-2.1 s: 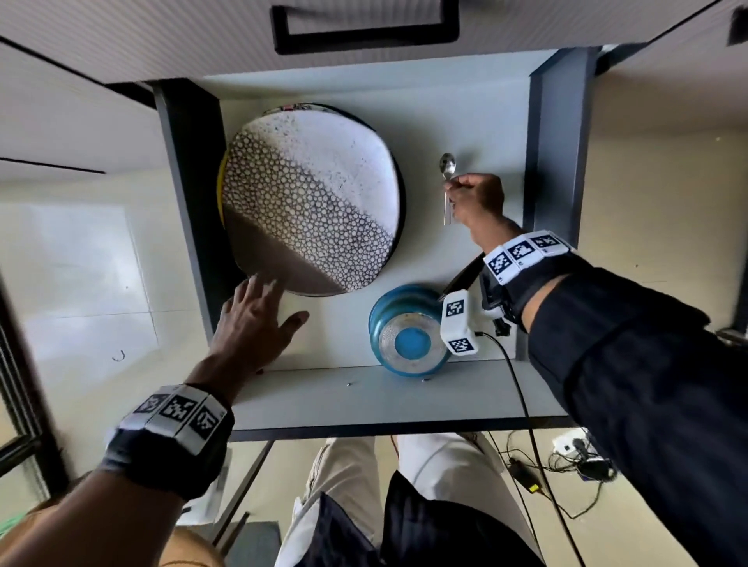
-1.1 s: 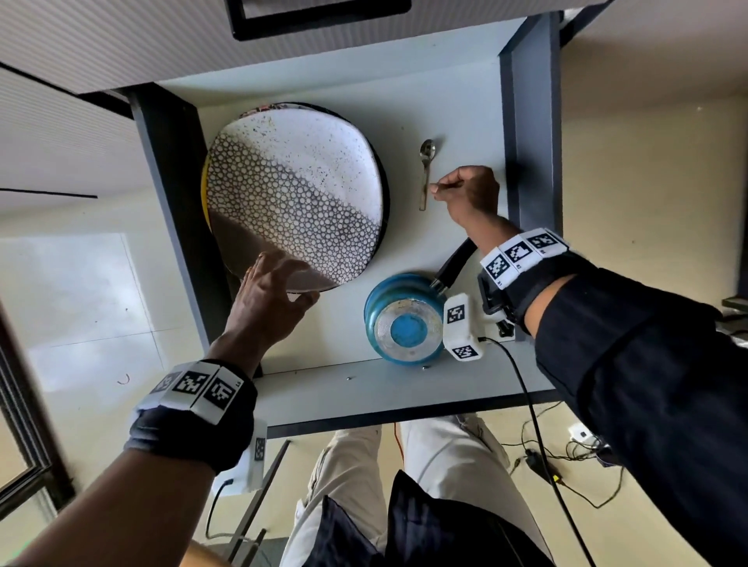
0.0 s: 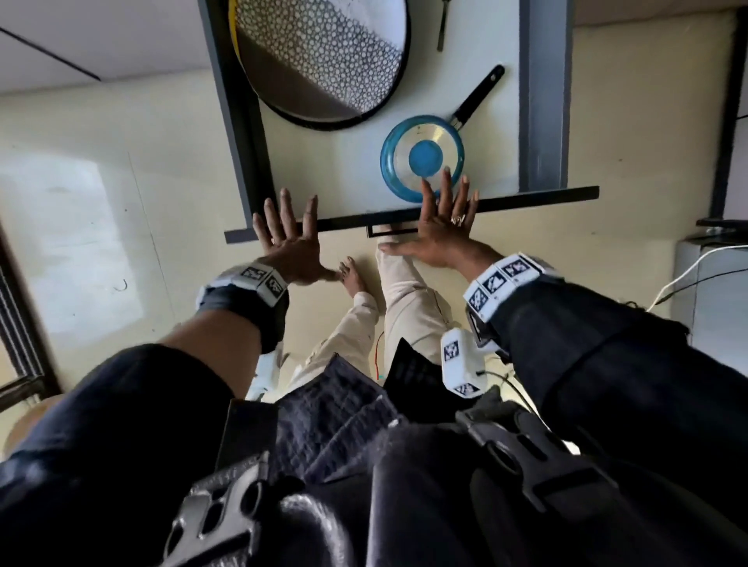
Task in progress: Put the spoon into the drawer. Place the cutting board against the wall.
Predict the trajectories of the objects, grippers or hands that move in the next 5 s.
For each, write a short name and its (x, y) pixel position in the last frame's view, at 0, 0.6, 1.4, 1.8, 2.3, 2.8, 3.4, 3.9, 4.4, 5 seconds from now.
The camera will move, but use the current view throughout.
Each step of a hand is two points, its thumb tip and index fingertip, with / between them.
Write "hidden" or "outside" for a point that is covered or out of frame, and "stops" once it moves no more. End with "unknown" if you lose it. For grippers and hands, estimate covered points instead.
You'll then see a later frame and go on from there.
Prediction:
grey drawer with black handle: (392, 117) (384, 29) outside outside (364, 12) stops
left hand: (342, 276)/(309, 198) (328, 182)/(274, 69) outside outside outside unknown
right hand: (381, 251)/(427, 179) (366, 139)/(413, 57) outside outside outside unknown

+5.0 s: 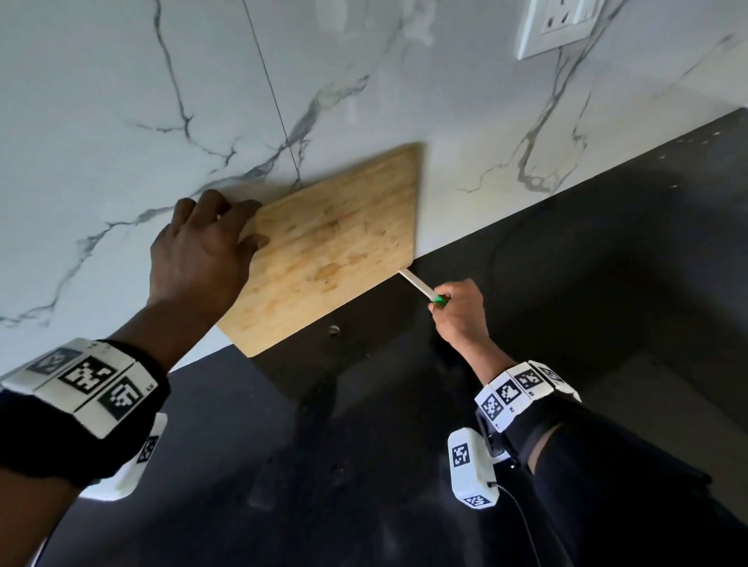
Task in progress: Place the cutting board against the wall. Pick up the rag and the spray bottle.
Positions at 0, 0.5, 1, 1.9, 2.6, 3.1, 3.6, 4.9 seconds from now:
wooden cutting board: (321, 248) (317, 245) (302, 243) (299, 256) (311, 241) (311, 241) hidden hidden
green-handled knife: (429, 292) (431, 284) (438, 291) (451, 303) (451, 303) hidden hidden hidden
left hand: (258, 239)/(251, 209) (214, 257)/(228, 197) (239, 297)/(167, 289) (216, 284)/(185, 307) (132, 436)/(42, 376) outside unknown
right hand: (435, 308)/(434, 299) (440, 300)/(434, 292) (392, 247)/(413, 229) (374, 270)/(407, 245) (237, 387)/(262, 298) outside unknown

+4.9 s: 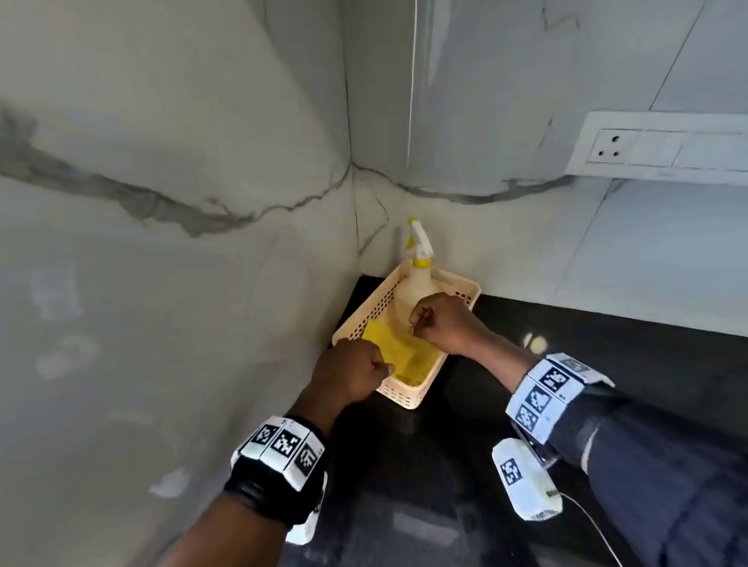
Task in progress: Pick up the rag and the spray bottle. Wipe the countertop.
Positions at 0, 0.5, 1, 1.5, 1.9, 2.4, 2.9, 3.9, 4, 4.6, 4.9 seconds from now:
yellow rag: (400, 351) (404, 355) (527, 300) (564, 310) (637, 351) (692, 387) (595, 307) (605, 346) (606, 345) (645, 340) (651, 335)
spray bottle with yellow and white nozzle: (420, 278) (420, 278) (419, 284) (427, 285) (472, 352) (588, 440) (467, 308) (402, 294) stops
left hand: (393, 367)/(380, 365) (392, 333)/(387, 335) (446, 269)/(414, 241) (455, 236)/(454, 232) (550, 303)/(545, 327) (702, 368)/(676, 407) (508, 221)/(501, 243) (508, 312)/(493, 294) (564, 336)/(553, 328) (649, 351)/(624, 349) (647, 315)/(639, 305)
right hand: (414, 332)/(412, 324) (393, 337)/(398, 325) (535, 288)/(536, 273) (573, 305)/(577, 290) (638, 348)/(642, 332) (694, 387)/(695, 363) (596, 299)/(589, 281) (615, 325)/(587, 314) (615, 325)/(583, 316) (690, 319)/(611, 316) (682, 311)/(591, 320)

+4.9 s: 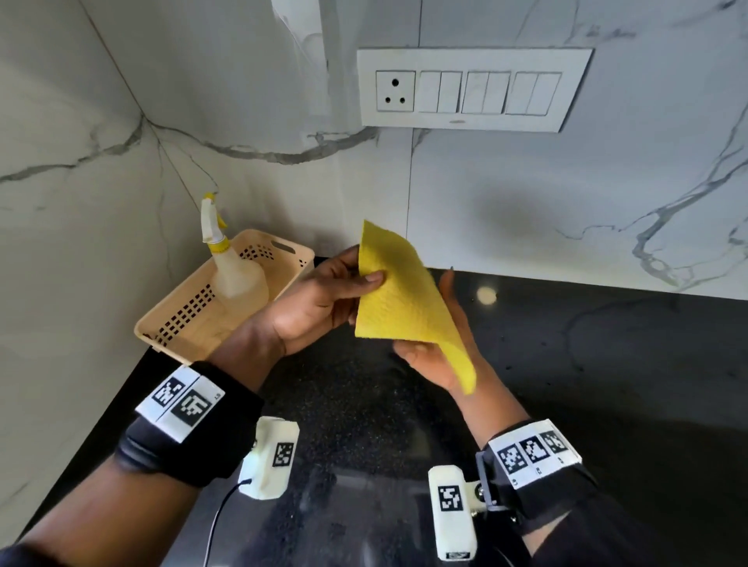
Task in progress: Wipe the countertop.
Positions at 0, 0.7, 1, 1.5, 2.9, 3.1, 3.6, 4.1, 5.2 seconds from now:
yellow rag: (407, 298) (390, 295) (372, 291) (424, 294) (381, 279) (366, 283) (270, 314) (328, 263) (304, 350)
peach plastic basket: (224, 302) (224, 302) (224, 302) (224, 302) (226, 303) (213, 297) (153, 313) (163, 262) (179, 311)
left hand: (384, 279)/(397, 268) (330, 387)/(286, 346) (343, 396)/(292, 346) (343, 417)/(291, 345) (194, 350)/(186, 333) (169, 346)/(164, 330) (75, 373)/(102, 356) (92, 312)/(109, 301) (122, 361)/(120, 350)
right hand: (439, 271)/(388, 283) (364, 308)/(373, 283) (337, 309)/(343, 287) (396, 307)/(403, 282) (357, 288)/(361, 272) (329, 297)/(339, 274) (210, 347)/(209, 331) (332, 247)/(331, 247) (268, 390)/(264, 362)

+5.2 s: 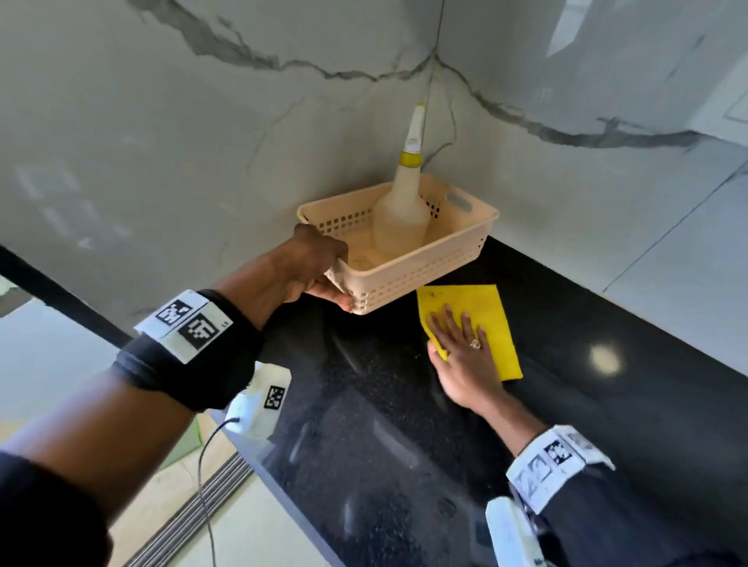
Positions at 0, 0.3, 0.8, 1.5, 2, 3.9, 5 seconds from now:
yellow rag: (470, 330) (409, 401) (423, 431) (398, 407) (295, 383) outside (438, 363)
peach plastic basket: (397, 243) (424, 272) (416, 268) (410, 263) stops
left hand: (346, 265)/(340, 253) (374, 288)/(360, 269) (388, 302)/(366, 286) (226, 427)/(223, 409) (128, 428)/(140, 418) (295, 469)/(326, 414) (427, 414)/(367, 358)
right hand: (425, 348)/(425, 320) (375, 439)/(362, 406) (399, 483)/(371, 427) (362, 415)/(384, 384) (333, 379)/(321, 372) outside (432, 402)/(416, 372)

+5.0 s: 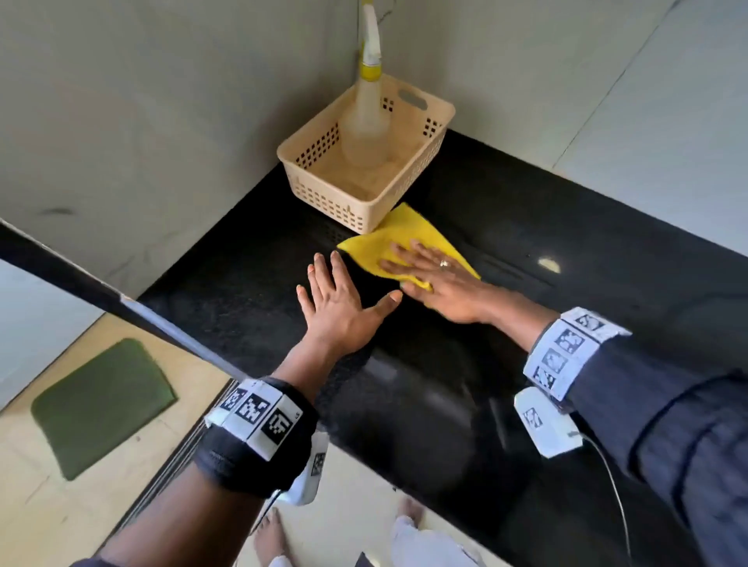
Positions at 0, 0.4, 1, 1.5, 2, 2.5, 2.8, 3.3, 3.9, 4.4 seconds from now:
yellow rag: (406, 248) (486, 170) (496, 156) (587, 224) (511, 204) (546, 241) (531, 346) (493, 269) (707, 345) (610, 223)
left hand: (401, 292)/(332, 253) (445, 309)/(360, 247) (445, 312)/(414, 232) (492, 309)/(477, 217) (494, 313)/(474, 224) (460, 318)/(466, 230) (452, 281)/(463, 222) (500, 212)/(472, 193) (577, 282)/(553, 198) (586, 284)/(559, 199)
right hand: (404, 286)/(384, 261) (457, 201)/(447, 178) (484, 184)/(470, 167) (578, 261)/(563, 235) (489, 232)/(490, 204) (509, 251)/(528, 228) (488, 367)/(505, 337) (447, 285)/(453, 256) (653, 323)/(690, 308) (576, 238)/(582, 215)

